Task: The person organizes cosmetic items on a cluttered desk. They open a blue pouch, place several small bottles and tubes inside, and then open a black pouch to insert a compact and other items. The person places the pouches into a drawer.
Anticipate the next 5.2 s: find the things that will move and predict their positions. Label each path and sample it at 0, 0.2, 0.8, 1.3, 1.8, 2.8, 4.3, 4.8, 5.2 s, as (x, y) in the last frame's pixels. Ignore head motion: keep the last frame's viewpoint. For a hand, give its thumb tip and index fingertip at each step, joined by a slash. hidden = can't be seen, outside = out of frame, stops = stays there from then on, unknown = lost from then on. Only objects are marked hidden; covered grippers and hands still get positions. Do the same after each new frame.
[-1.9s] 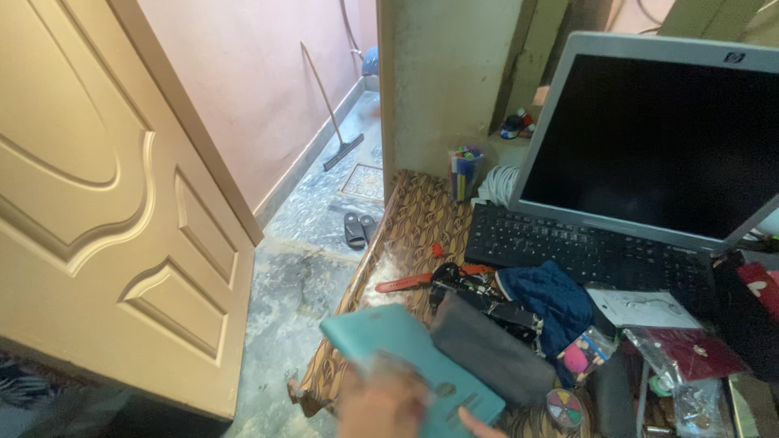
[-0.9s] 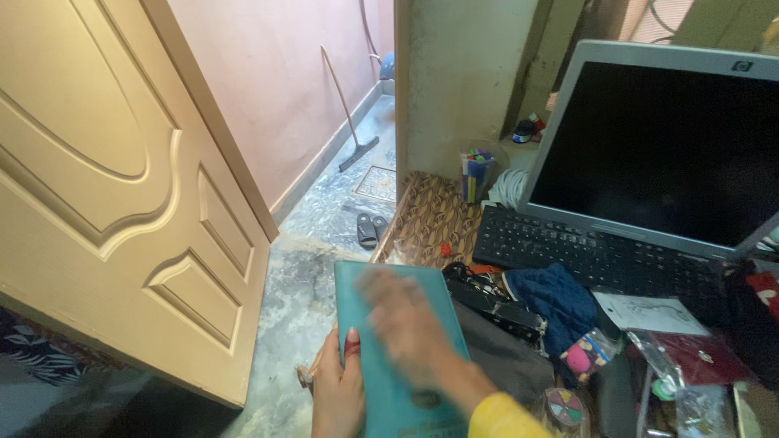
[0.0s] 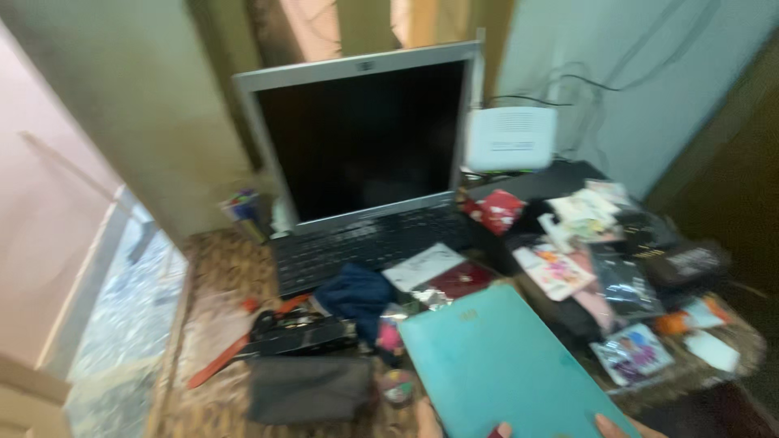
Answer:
teal book: (505, 377) (610, 414) outside outside outside (748, 429) hidden hidden hidden
black zip pouch: (310, 389) (310, 389) (310, 389) (310, 389) (310, 389) (310, 389) (302, 396) (289, 419) (262, 414)
left hand: (504, 398)/(460, 372) (606, 429)/(554, 399) outside outside outside (649, 405)/(615, 353) (241, 392)/(243, 348) outside/(243, 415) (327, 329)/(336, 308)
right hand: (598, 399)/(604, 403) (704, 437)/outside outside (701, 428)/outside outside (659, 382)/(667, 367) (354, 393)/(345, 369) (346, 405)/(345, 401) (402, 336)/(413, 321)

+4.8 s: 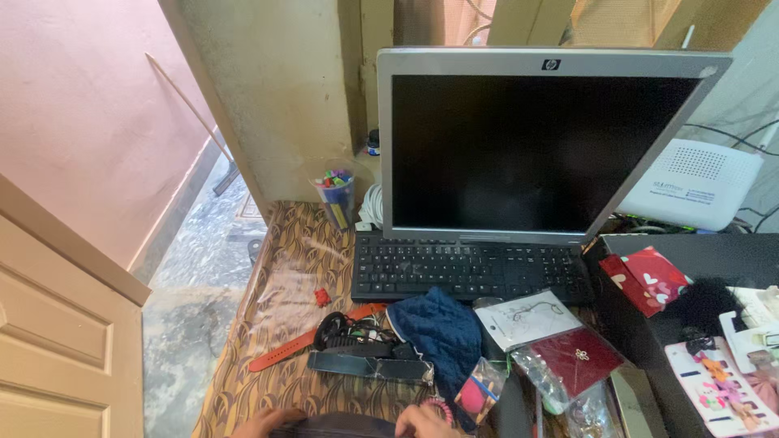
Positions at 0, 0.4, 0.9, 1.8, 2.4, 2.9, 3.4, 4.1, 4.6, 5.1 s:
black zip pouch: (338, 428) (318, 427) stops
blue pouch with white zipper: (441, 335) (441, 335) (440, 335) (567, 385) (613, 433) (626, 411) (645, 432) (580, 395) (523, 414) (536, 421)
maroon jewelry packet with white card: (550, 344) (550, 344) (543, 340) (489, 294) stops
pink makeup sponge packet: (478, 391) (480, 393) (435, 324) stops
clear bag of small jewelry: (589, 414) (589, 414) (571, 413) (554, 338) stops
left hand: outside/(295, 413) (411, 369)/(427, 348) (412, 322)/(397, 300) (571, 384)/(597, 356) (581, 396)/(595, 376) (647, 390)/(652, 366) (665, 416)/(673, 382) (538, 379)/(529, 369) outside/(488, 417) (499, 426)/(513, 414)
right hand: (401, 437)/(401, 432) (491, 395)/(509, 381) (560, 411)/(599, 393) (548, 386)/(579, 347) outside/(679, 436) (648, 400)/(649, 373) (667, 397)/(664, 393) (669, 392)/(668, 387) (589, 414)/(586, 415) outside/(543, 415)

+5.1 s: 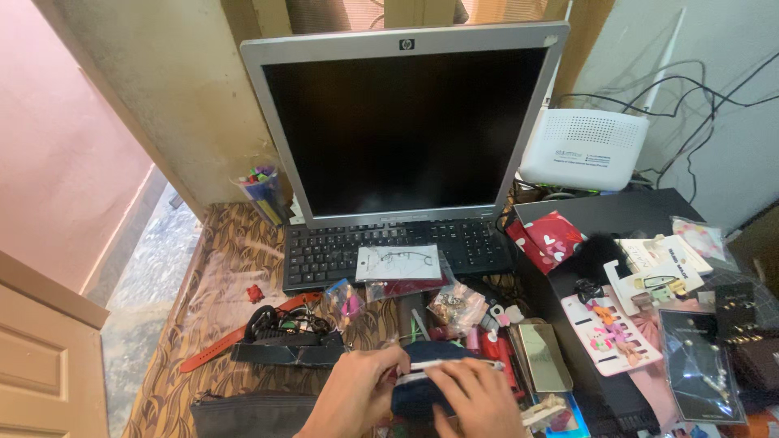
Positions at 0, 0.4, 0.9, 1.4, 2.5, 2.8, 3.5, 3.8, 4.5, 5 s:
blue pouch with white zipper: (432, 377) (417, 365) (420, 385) (381, 395) (403, 398) (406, 392) (395, 392) (376, 396) (349, 399) (356, 401)
maroon and gold lip gloss tube: hidden hidden hidden (440, 335) (440, 335) (441, 330) (433, 328) (370, 372) hidden hidden
left hand: (388, 383)/(399, 370) (388, 371)/(379, 336) (384, 418)/(392, 351) (331, 410)/(358, 350) (368, 416)/(386, 355) (373, 396)/(384, 351) (359, 388)/(366, 360) (340, 383)/(348, 361) (322, 381)/(329, 367) (341, 386)/(345, 377)
right hand: (439, 407)/(433, 369) (433, 431)/(440, 413) (449, 407)/(442, 341) (409, 418)/(410, 362) (486, 343)/(488, 329) (445, 342)/(433, 312) (459, 336)/(454, 317) (388, 378)/(385, 350) (342, 378)/(344, 372) (351, 386)/(357, 371)

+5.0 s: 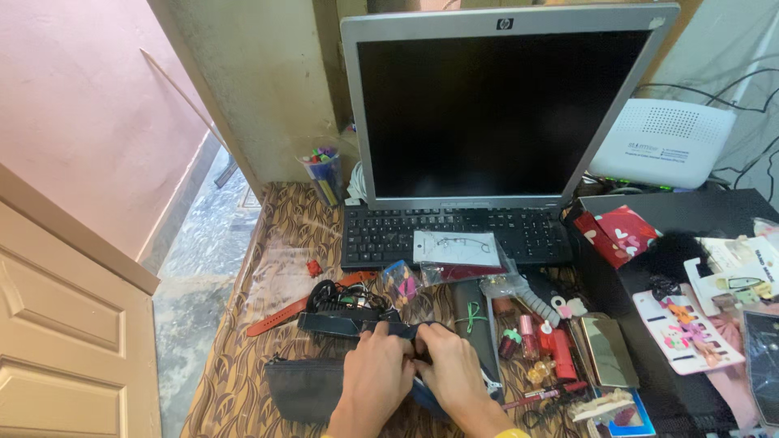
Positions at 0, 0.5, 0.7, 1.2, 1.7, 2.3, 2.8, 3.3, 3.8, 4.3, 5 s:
blue pouch with white zipper: (424, 377) (431, 367) (452, 365) (457, 370) (439, 368) (444, 368) (448, 372) (453, 373) (454, 369) (436, 363) (434, 361)
small red bottle with white tip: (547, 339) (547, 339) (547, 339) (555, 334) (439, 366) (416, 367) (419, 365) (419, 365) (419, 365) (419, 365) hidden
coral red cosmetic tube: (562, 356) (562, 356) (562, 356) (562, 356) (562, 356) (562, 356) (561, 348) (559, 340) (567, 318) (455, 353) (420, 349)
left hand: (409, 362)/(412, 354) (412, 358)/(409, 350) (413, 358)/(413, 347) (415, 362)/(415, 354) (407, 369)/(411, 346) (399, 371)/(412, 351) (401, 369)/(412, 343) (404, 380)/(420, 343) (409, 369)/(426, 330) (409, 367)/(423, 322) (417, 354)/(422, 332)
right hand: (416, 363)/(423, 349) (429, 353)/(433, 345) (525, 328)/(534, 324) (552, 332)/(569, 315) (447, 373)/(443, 351) (422, 374)/(422, 353) (503, 322)/(508, 319) (555, 347)/(565, 331) (563, 318)/(585, 294) (449, 361)/(441, 344) (443, 357)/(435, 339)

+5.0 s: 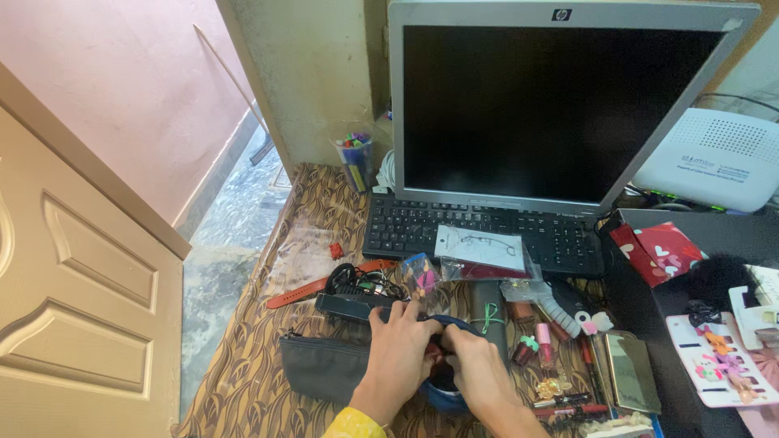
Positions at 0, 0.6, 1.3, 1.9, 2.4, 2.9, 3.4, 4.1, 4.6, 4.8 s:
blue pouch with white zipper: (447, 365) (466, 363) (466, 365) (453, 370) (443, 364) (448, 367) (467, 368) (469, 367) (450, 365) (450, 364)
coral red cosmetic tube: (435, 352) (450, 343) stops
lip gloss with pink cap: (544, 344) (543, 338) (549, 323) (456, 351) (432, 357) stops
dark red bottle with green cap: (526, 349) (526, 349) (526, 349) (526, 349) (526, 349) (526, 349) (524, 341) (535, 314) (457, 351) (455, 353)
left hand: (430, 355)/(437, 334) (438, 343)/(432, 335) (430, 345)/(440, 333) (419, 362)/(438, 329) (420, 367)/(436, 326) (417, 363)/(436, 330) (425, 369)/(440, 333) stops
right hand: (456, 362)/(449, 342) (529, 326)/(536, 319) (565, 332)/(550, 307) (455, 360)/(454, 339) (449, 369)/(443, 337) (463, 370)/(455, 352) (520, 335)/(545, 328) (547, 322)/(532, 302) (460, 365)/(455, 336) (458, 366)/(459, 340)

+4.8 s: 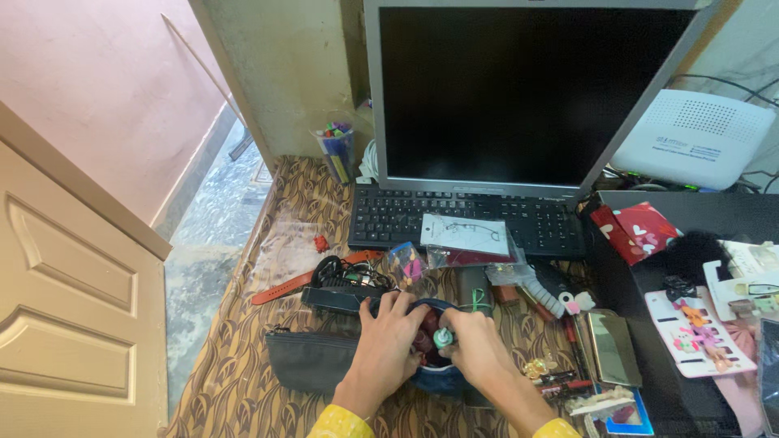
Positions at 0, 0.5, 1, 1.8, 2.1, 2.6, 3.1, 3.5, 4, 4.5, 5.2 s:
blue pouch with white zipper: (438, 350) (442, 348) (453, 344) (457, 347) (454, 355) (439, 350) (439, 350) (438, 349) (444, 352) (473, 359) (473, 355)
clear bag of small jewelry: (510, 274) (510, 274) (510, 274) (524, 273) (525, 289) stops
brown foundation bottle: (508, 293) (508, 293) (511, 293) (517, 311) (482, 325) (443, 336) (436, 346) (436, 346) (447, 336) (529, 338) (522, 335)
left hand: (413, 359)/(425, 311) (416, 356)/(431, 316) (421, 351)/(429, 317) (420, 351)/(429, 315) (426, 346)/(432, 326) (429, 375)/(423, 346) (424, 376)/(415, 359) (415, 373)/(413, 355) (436, 355)/(435, 322) (478, 347)/(482, 318) (452, 337)/(454, 313)
right hand: (446, 352)/(446, 327) (453, 350)/(448, 322) (510, 300)/(523, 289) (527, 315)/(507, 316) (487, 316)/(472, 316) (436, 355)/(445, 326) (443, 374)/(439, 349) (438, 369)/(440, 349) (449, 334)/(455, 321) (530, 334)/(541, 323) (539, 329)/(547, 302)

